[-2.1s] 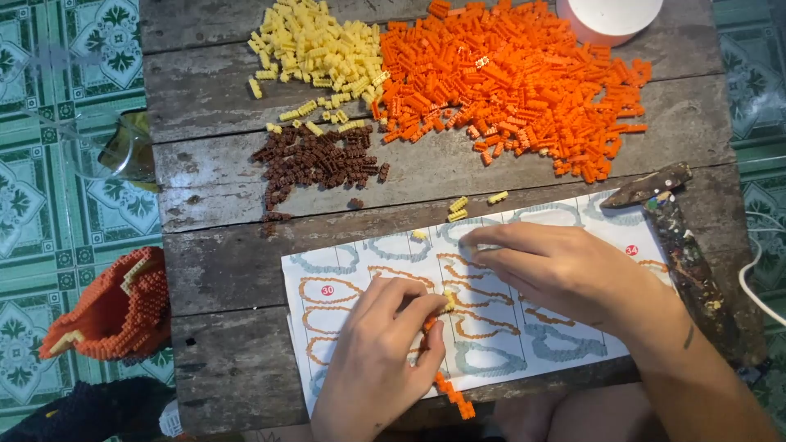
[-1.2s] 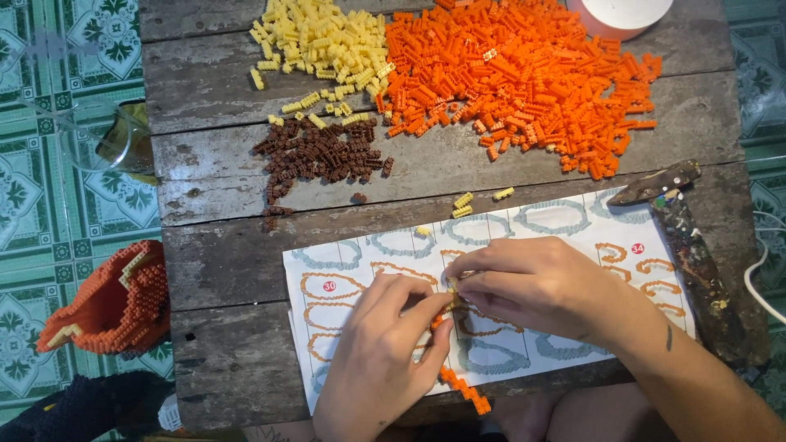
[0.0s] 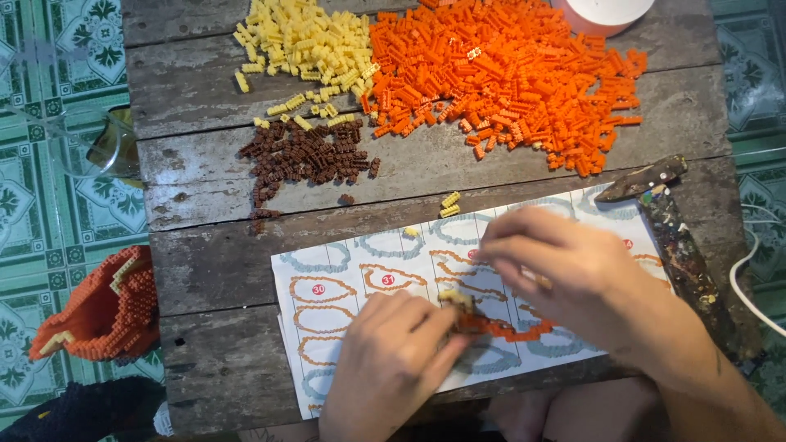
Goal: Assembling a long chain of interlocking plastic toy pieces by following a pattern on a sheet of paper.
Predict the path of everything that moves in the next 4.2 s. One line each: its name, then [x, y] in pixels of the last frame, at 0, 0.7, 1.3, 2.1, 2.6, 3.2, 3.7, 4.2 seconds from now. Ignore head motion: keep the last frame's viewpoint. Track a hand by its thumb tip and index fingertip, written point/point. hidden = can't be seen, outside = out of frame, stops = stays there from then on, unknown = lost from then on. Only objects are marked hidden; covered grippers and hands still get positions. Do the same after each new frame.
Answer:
orange and yellow brick chain: [494, 327] [455, 311] [473, 314] [473, 313] [476, 314] [489, 321] [456, 330] [401, 306]
small yellow brick: [474, 255] [429, 291] [426, 293] [428, 291] [428, 291] hidden hidden hidden
left hand: [467, 340]/[449, 325] [419, 297]/[415, 290] [420, 298]/[416, 288] [420, 299]/[418, 290] [421, 298]/[417, 289] [424, 301]/[418, 293] [428, 277]/[434, 263] [428, 234]/[432, 245]
right hand: [499, 264]/[483, 253] [443, 297]/[447, 293] [434, 296]/[435, 290] [436, 293]/[436, 289] [435, 291]/[434, 288] [498, 346]/[489, 325] unknown

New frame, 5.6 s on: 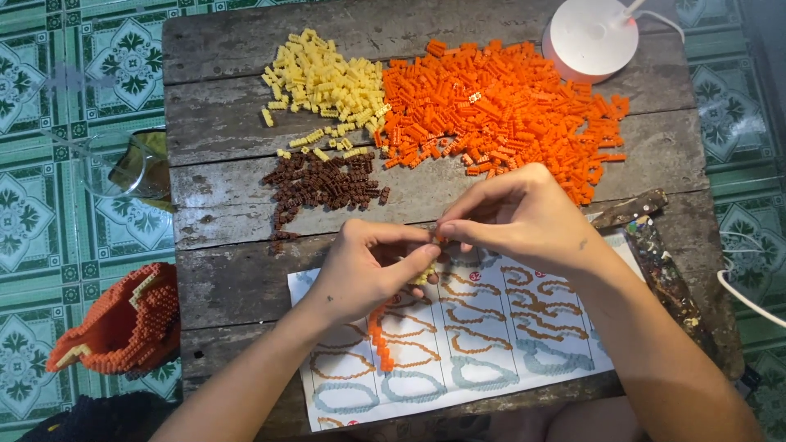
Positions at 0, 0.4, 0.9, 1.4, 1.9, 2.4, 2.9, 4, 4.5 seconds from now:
orange and yellow brick chain: [377, 322] [373, 323] [372, 324] [384, 307] [394, 304] [398, 302] [397, 305] [400, 304] [409, 305]
small orange brick: hidden hidden hidden hidden [452, 176] [446, 219] [439, 223] hidden hidden
left hand: [437, 252]/[450, 247] [437, 251]/[448, 249] [435, 249]/[444, 251] [430, 238]/[433, 242] [430, 239]/[433, 232] [434, 241]/[433, 231] [438, 241]/[435, 238] [433, 241]/[430, 232] [432, 234]/[437, 235]
right hand: [442, 235]/[438, 229] [438, 234]/[437, 230] [435, 235]/[435, 231] [472, 175]/[476, 166] [460, 181]/[452, 178] [451, 223]/[445, 209] [445, 229]/[441, 218] [462, 196]/[453, 187] [467, 145]/[468, 134]

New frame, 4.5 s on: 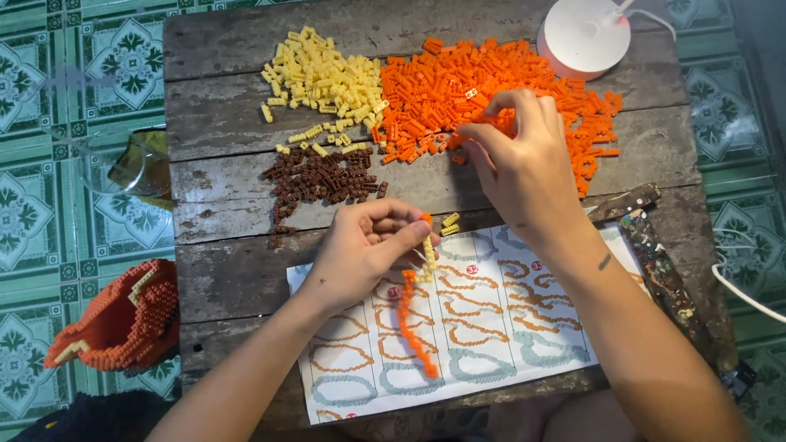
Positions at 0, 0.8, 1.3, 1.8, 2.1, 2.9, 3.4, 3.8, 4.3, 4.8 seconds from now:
orange and yellow brick chain: [407, 297] [417, 292] [437, 293] [449, 296] [449, 294] [452, 291] [459, 319] [452, 348] [445, 354] [392, 358]
small orange brick: [457, 139] [465, 157] [448, 213] [434, 228] [434, 227] [430, 226] hidden hidden hidden hidden
small orange brick: hidden hidden hidden hidden hidden hidden hidden hidden [470, 185] [473, 286]
left hand: [429, 227]/[435, 228] [425, 225]/[423, 223] [431, 232]/[427, 224] [438, 247]/[431, 228] [438, 247]/[432, 228] [436, 248]/[432, 218] [435, 262]/[440, 258] [426, 300]/[423, 295] [427, 303]/[427, 299] [429, 303]/[425, 302]
right hand: [464, 140]/[465, 129] [464, 163]/[458, 154] [452, 222]/[445, 214] [443, 231]/[438, 227] [441, 230]/[439, 230] [439, 224]/[436, 223] [443, 145]/[463, 146] [442, 129]/[468, 144] [467, 200]/[465, 188] [493, 303]/[479, 290]

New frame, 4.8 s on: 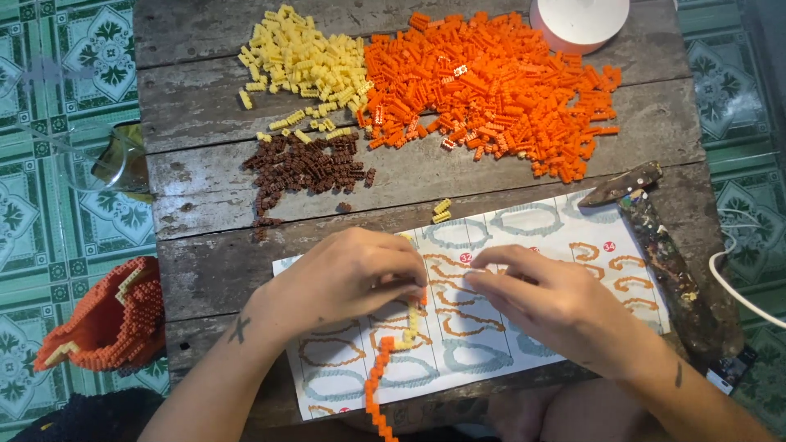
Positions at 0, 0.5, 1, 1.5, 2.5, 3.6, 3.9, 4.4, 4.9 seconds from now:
orange and yellow brick chain: [384, 352] [403, 358] [408, 359] [411, 360] [413, 360] [428, 366] [437, 365] stops
small orange brick: [467, 275] [462, 289] [444, 295] [437, 296] [437, 297] hidden hidden hidden hidden
left hand: [421, 295]/[417, 294] [420, 305]/[423, 300] [424, 304]/[421, 299] [426, 304]/[421, 297] [426, 305]/[419, 298] [426, 312]/[433, 302] [424, 314]/[430, 307] [425, 317]/[428, 310] [422, 314]/[423, 306]
right hand: [487, 292]/[473, 280] [473, 306]/[473, 301] [457, 311]/[461, 307] [450, 310]/[457, 310] [441, 308]/[453, 313] [462, 151]/[466, 139] [456, 131]/[481, 138] [508, 292]/[504, 282] [505, 291]/[501, 285]

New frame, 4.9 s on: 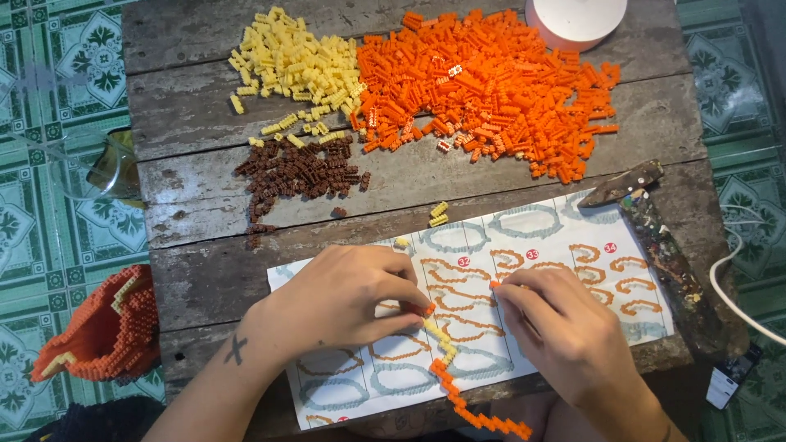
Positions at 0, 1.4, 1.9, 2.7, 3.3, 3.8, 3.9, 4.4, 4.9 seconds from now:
orange and yellow brick chain: [442, 373] [454, 351] [455, 348] [442, 352] [443, 353] [434, 349] [435, 349] [445, 342] [446, 343]
small orange brick: [495, 285] [479, 282] [477, 279] [476, 281] [475, 279] [466, 273] [466, 271] stops
left hand: [421, 322]/[422, 314] [429, 305]/[425, 295] [428, 305]/[425, 292] [426, 304]/[420, 293] [426, 307]/[427, 298] [422, 301]/[427, 296] [423, 302]/[424, 295] [422, 295]/[416, 289] [421, 297]/[406, 287]
right hand: [505, 298]/[501, 292] [480, 300]/[482, 287] [478, 298]/[480, 285] [478, 298]/[480, 282] [478, 295]/[477, 280] [484, 298]/[471, 281] [479, 296]/[470, 278] [475, 287]/[475, 275] [483, 278]/[474, 273]

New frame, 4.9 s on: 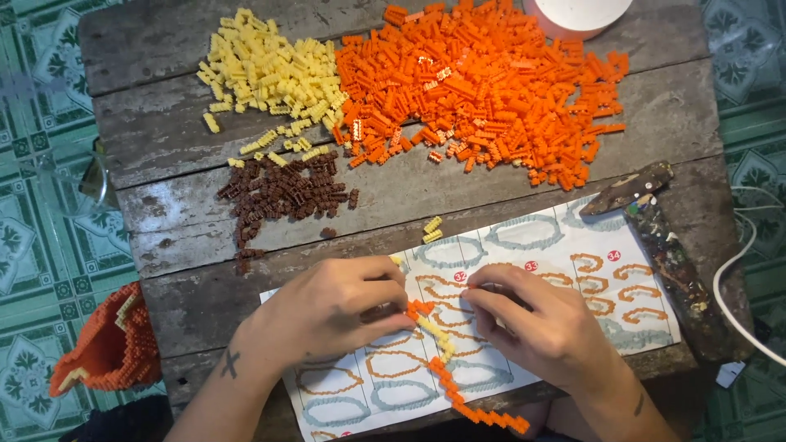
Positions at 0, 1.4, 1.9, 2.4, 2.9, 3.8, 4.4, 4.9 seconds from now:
orange and yellow brick chain: [441, 371] [443, 387] [447, 388] [446, 386] [432, 385] [406, 382] [449, 357] [469, 352]
small orange brick: [467, 290] [468, 299] [468, 294] [468, 296] [462, 288] [474, 285] [485, 281] [485, 281]
left hand: [414, 322]/[399, 310] [415, 336]/[414, 324] [413, 343]/[414, 328] [417, 347]/[415, 331] [410, 345]/[414, 325] [386, 330]/[384, 315] [406, 336]/[400, 323] [412, 352]/[408, 341]
right hand: [479, 297]/[469, 294] [476, 308]/[469, 313] [475, 307]/[473, 309] [474, 312]/[472, 305] [471, 307]/[466, 299] [482, 300]/[478, 282] [455, 337]/[446, 318] [429, 351]/[433, 347]

